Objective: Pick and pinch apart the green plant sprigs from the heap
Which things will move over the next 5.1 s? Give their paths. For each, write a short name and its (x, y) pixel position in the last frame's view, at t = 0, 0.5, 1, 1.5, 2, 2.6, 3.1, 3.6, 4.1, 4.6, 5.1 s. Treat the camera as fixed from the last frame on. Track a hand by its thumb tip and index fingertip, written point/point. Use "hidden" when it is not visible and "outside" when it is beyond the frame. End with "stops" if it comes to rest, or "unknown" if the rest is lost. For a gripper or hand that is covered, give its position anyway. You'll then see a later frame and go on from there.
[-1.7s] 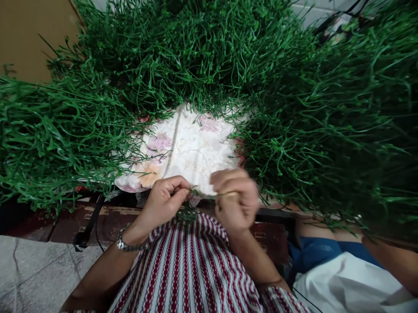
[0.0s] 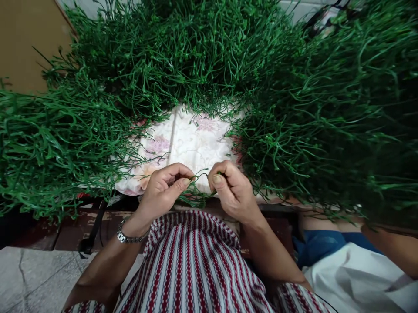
bunch of green plant sprigs: (192, 190) (193, 189) (189, 192) (194, 221) (173, 215) (194, 195) (191, 178) (192, 176) (195, 177) (202, 202) (201, 250)
left hand: (189, 179)/(192, 179) (191, 180)/(193, 178) (189, 192)/(189, 192) (188, 214)/(183, 230) (185, 184)/(179, 186) (197, 174)/(191, 178) (184, 153)/(176, 156) (198, 156)/(192, 159) (193, 177)/(189, 180) (196, 205)/(193, 217) (183, 239)/(176, 246)
right hand: (213, 176)/(209, 180) (192, 189)/(190, 184) (192, 195)/(192, 193) (200, 219)/(204, 224) (215, 200)/(214, 200) (189, 186)/(194, 192) (232, 188)/(229, 192) (194, 177)/(195, 168) (198, 178)/(202, 181) (200, 211)/(207, 214) (208, 243)/(222, 253)

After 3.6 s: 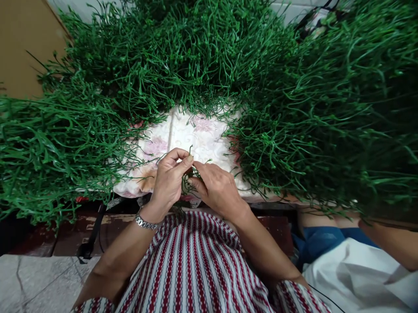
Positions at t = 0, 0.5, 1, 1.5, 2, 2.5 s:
bunch of green plant sprigs: (189, 177) (193, 178) (201, 202) (200, 249) (201, 248) (191, 204)
left hand: (195, 157)/(189, 159) (190, 177)/(187, 180) (194, 205)/(191, 217) (182, 239)/(175, 247) (191, 235)/(181, 248) (191, 199)/(190, 206)
right hand: (192, 178)/(192, 168) (196, 178)/(199, 181) (198, 211)/(206, 213) (207, 242)/(221, 252) (213, 232)/(223, 245) (195, 203)/(197, 207)

